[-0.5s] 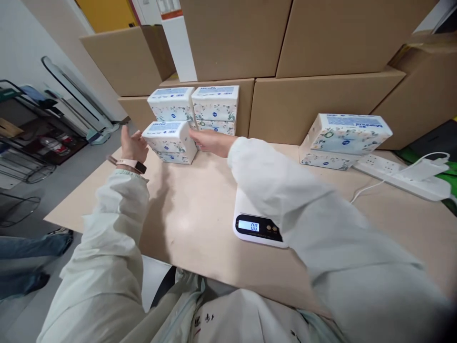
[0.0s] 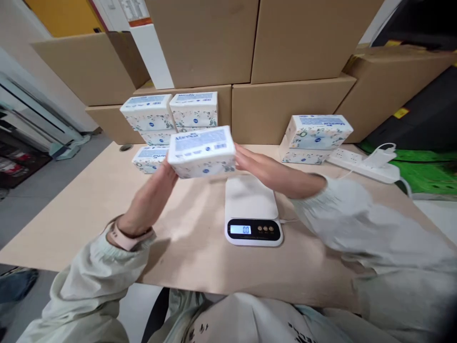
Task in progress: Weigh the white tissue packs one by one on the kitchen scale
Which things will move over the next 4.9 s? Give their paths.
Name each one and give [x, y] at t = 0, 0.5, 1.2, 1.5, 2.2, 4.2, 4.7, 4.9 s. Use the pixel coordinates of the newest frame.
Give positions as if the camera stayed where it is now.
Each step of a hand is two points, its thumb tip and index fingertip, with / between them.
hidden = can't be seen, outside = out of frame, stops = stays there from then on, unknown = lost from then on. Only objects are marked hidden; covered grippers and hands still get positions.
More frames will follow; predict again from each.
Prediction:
white floral tissue pack: [203, 152] [255, 184] [347, 109] stops
white floral tissue pack: [151, 159] [151, 159] [151, 159] [151, 159] [151, 159] [151, 159] [163, 161] [167, 162]
left hand: [167, 158]/[187, 149] [228, 192]/[229, 173] [199, 186]/[211, 184] [198, 185]/[211, 184] [199, 186]/[211, 186] [274, 125]/[270, 121] unknown
right hand: [227, 159]/[212, 143] [294, 199]/[281, 179] [312, 195]/[301, 194] [309, 197]/[302, 196] [307, 198]/[300, 196] unknown

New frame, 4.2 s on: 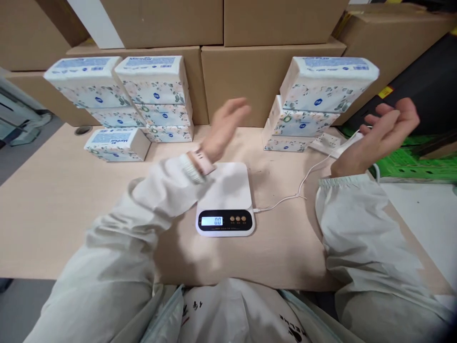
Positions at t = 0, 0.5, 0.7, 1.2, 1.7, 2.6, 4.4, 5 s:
white floral tissue pack: [118, 144] [126, 148] [130, 149] [174, 157] [292, 158] stops

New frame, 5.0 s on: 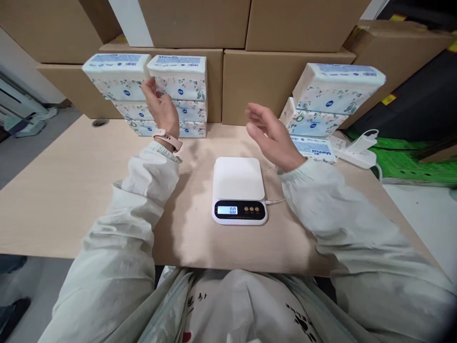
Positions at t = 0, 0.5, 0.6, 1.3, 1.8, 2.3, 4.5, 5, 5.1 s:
white floral tissue pack: [179, 77] [194, 80] [194, 81] [242, 166] [327, 136] stops
right hand: [244, 126]/[245, 108] [217, 82]/[212, 84] [221, 75]/[211, 80] [268, 191]/[265, 166] [289, 182]/[281, 171] [289, 182]/[280, 174] [337, 145]/[335, 130] [215, 96]/[213, 106] unknown

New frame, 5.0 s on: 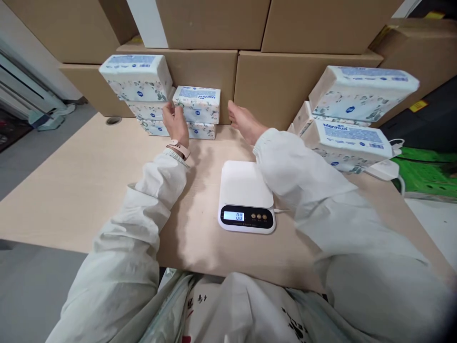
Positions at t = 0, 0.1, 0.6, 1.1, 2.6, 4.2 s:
white floral tissue pack: [197, 104] [205, 111] [249, 150] [376, 118] stops

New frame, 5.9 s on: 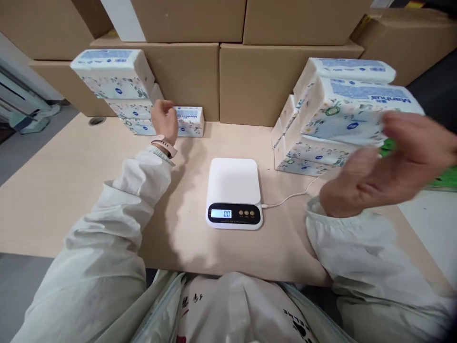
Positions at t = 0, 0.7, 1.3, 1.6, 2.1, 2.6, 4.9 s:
white floral tissue pack: [187, 121] [181, 120] [196, 122] [226, 150] [238, 165] [238, 165] [384, 35]
left hand: [169, 108]/[173, 107] [167, 126]/[159, 121] [176, 110]/[191, 118] [192, 153]/[212, 151] [174, 170]/[186, 167] [176, 169]/[187, 169] [363, 20]/[346, 73]
right hand: [355, 148]/[366, 119] [212, 121]/[214, 125] [212, 112]/[208, 123] [258, 169]/[253, 152] [308, 187]/[311, 174] [303, 185]/[301, 175] [424, 30]/[420, 19]

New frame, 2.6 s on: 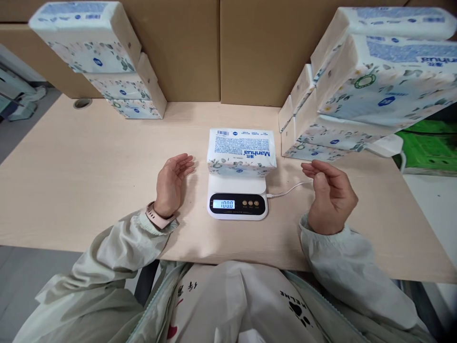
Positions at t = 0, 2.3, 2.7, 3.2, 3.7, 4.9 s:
white floral tissue pack: [242, 152] outside outside stops
white floral tissue pack: [86, 36] [86, 36] [86, 36] [137, 59] [211, 92] [241, 152]
left hand: [173, 158]/[186, 157] outside/[397, 20] unknown
right hand: [317, 174]/[315, 162] outside unknown

